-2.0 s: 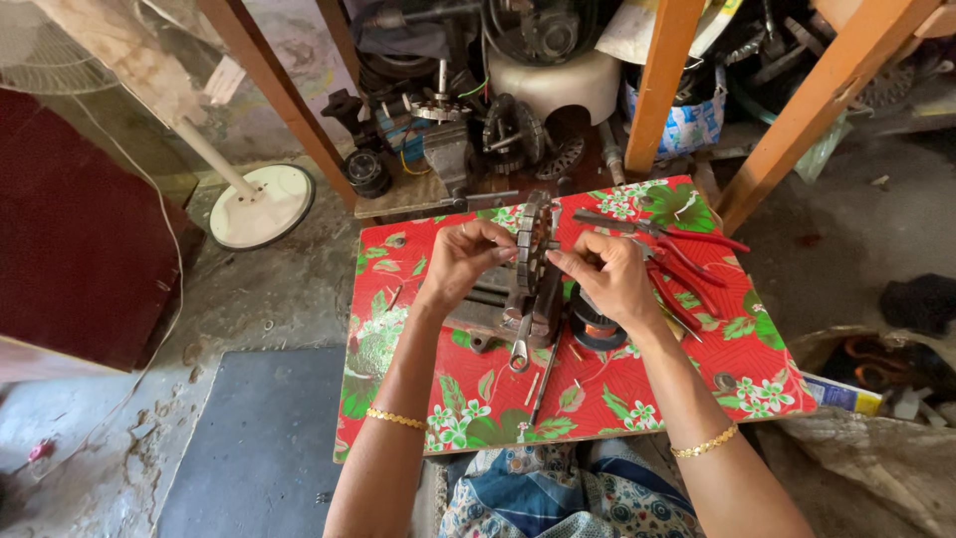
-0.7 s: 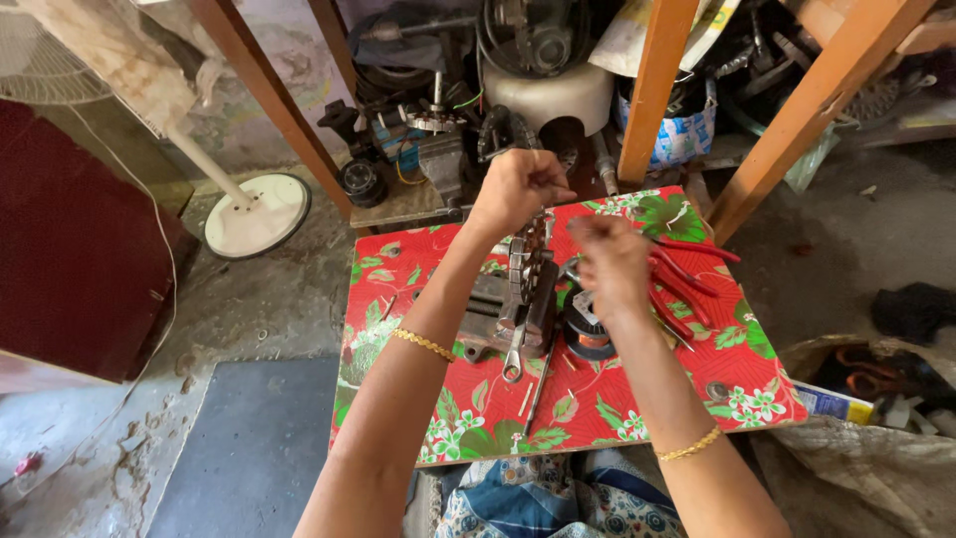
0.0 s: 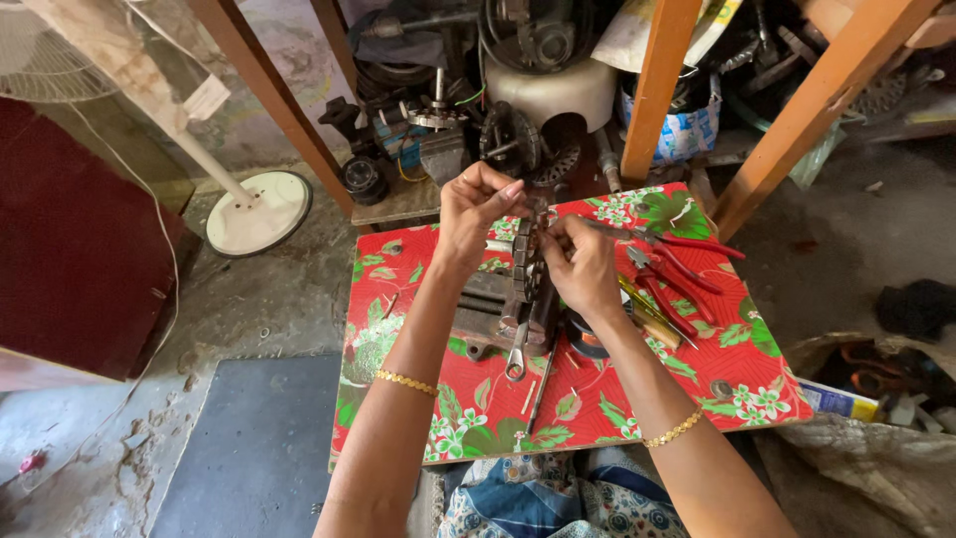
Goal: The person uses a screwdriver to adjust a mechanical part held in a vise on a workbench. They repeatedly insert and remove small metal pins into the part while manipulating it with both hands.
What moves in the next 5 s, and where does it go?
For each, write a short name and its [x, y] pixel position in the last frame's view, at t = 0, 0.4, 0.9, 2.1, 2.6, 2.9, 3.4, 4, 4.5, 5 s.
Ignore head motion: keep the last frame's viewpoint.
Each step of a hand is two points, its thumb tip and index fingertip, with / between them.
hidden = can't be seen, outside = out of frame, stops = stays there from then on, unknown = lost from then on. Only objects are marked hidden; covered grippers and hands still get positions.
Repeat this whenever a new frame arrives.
thin copper wire: [538, 221] [536, 254] [572, 258] [550, 217] [544, 223] [538, 224] [539, 228] [575, 247] [595, 271] [575, 273]
left hand: [517, 186]/[509, 190] [505, 237]/[497, 236] [505, 248]/[503, 242] [565, 196]/[564, 193] [538, 183]/[536, 188] [515, 186]/[510, 190] [503, 188]/[499, 193] [506, 257]/[503, 249] [501, 236]/[498, 226] [560, 260]/[520, 227]
right hand: [543, 235]/[549, 242] [540, 256]/[548, 259] [581, 257]/[590, 265] [549, 226]/[553, 230] [543, 236]/[551, 245] [544, 236]/[554, 247] [545, 239]/[553, 249] [584, 252]/[598, 264] [604, 269]/[613, 276] [583, 283]/[594, 285]

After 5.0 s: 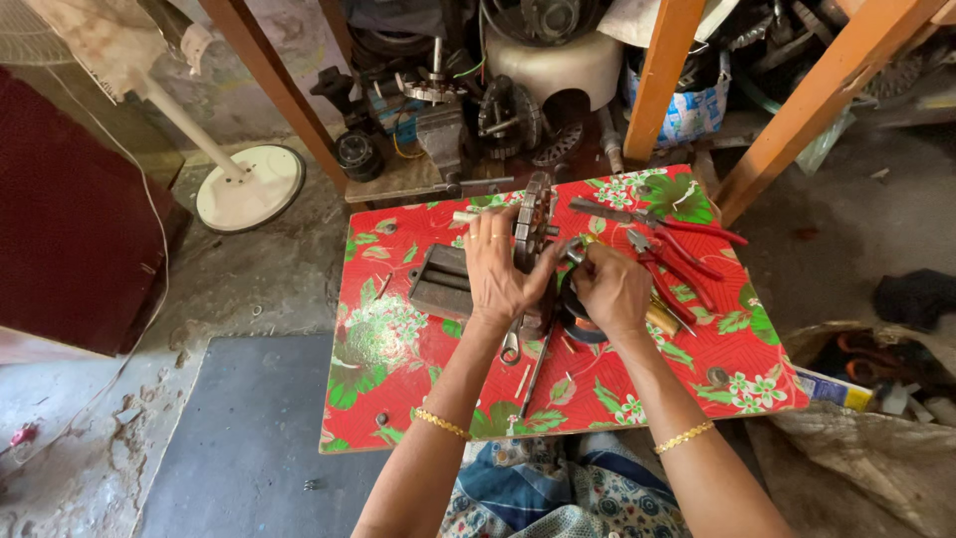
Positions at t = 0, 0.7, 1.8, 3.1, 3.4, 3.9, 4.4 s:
thin copper wire: [574, 257] [572, 264] [549, 250] stops
left hand: [558, 243]/[517, 207] [530, 243]/[515, 242] stops
right hand: [581, 267]/[592, 270] [580, 265]/[594, 268] [551, 260]/[557, 235] [565, 252]/[579, 267] stops

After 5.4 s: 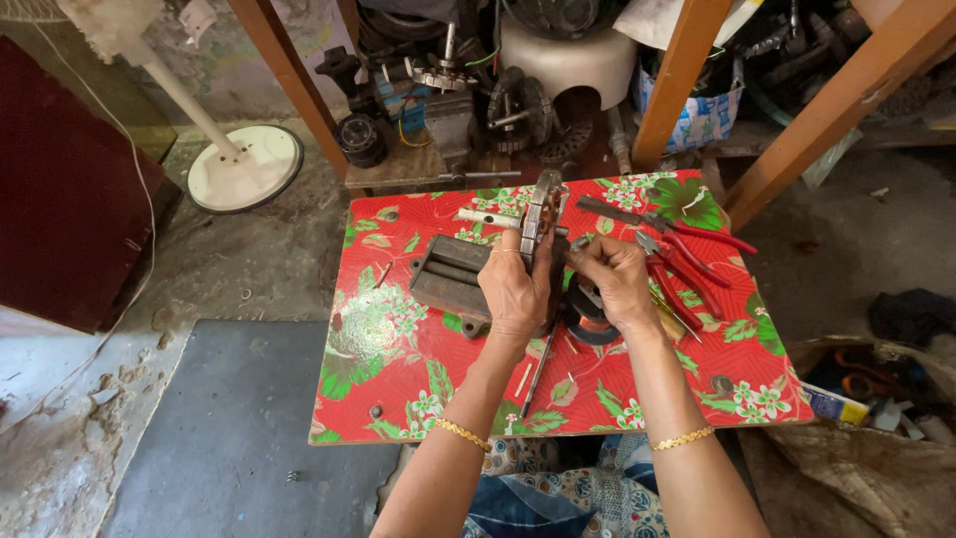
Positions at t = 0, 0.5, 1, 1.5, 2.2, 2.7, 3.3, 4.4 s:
thin copper wire: [565, 254] [565, 256] [564, 254] [575, 242] [554, 250] [539, 195] [497, 220] [534, 243]
left hand: [548, 238]/[529, 243] [548, 238]/[528, 242] [548, 239]/[528, 242] [548, 239]/[528, 239] [546, 237]/[531, 235] [544, 238]/[528, 228] [545, 252]/[527, 248] [541, 243]/[512, 200]
right hand: [570, 256]/[590, 273] [571, 256]/[588, 273] [570, 257]/[588, 274] [585, 244]/[587, 253] [558, 254]/[557, 255] [543, 197]/[555, 211] [499, 241]/[509, 238] [536, 246]/[547, 247]

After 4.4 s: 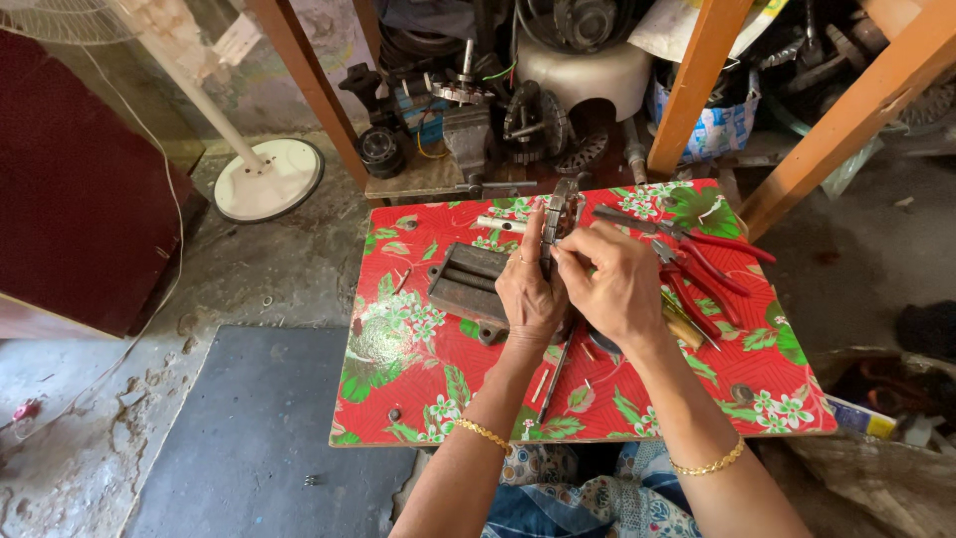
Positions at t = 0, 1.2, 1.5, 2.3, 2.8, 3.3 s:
thin copper wire: [553, 248] [568, 242] [584, 253] [581, 222] [594, 220] [563, 205]
left hand: [559, 249]/[531, 207] [564, 245]/[538, 217] [566, 242]/[539, 217] [570, 243]/[537, 217] [579, 223]/[545, 207] [568, 237]/[546, 220]
right hand: [555, 251]/[565, 252] [573, 242]/[586, 249] [591, 247]/[602, 254] [583, 220]/[597, 227] [586, 226]/[606, 232] [570, 202]/[586, 210]

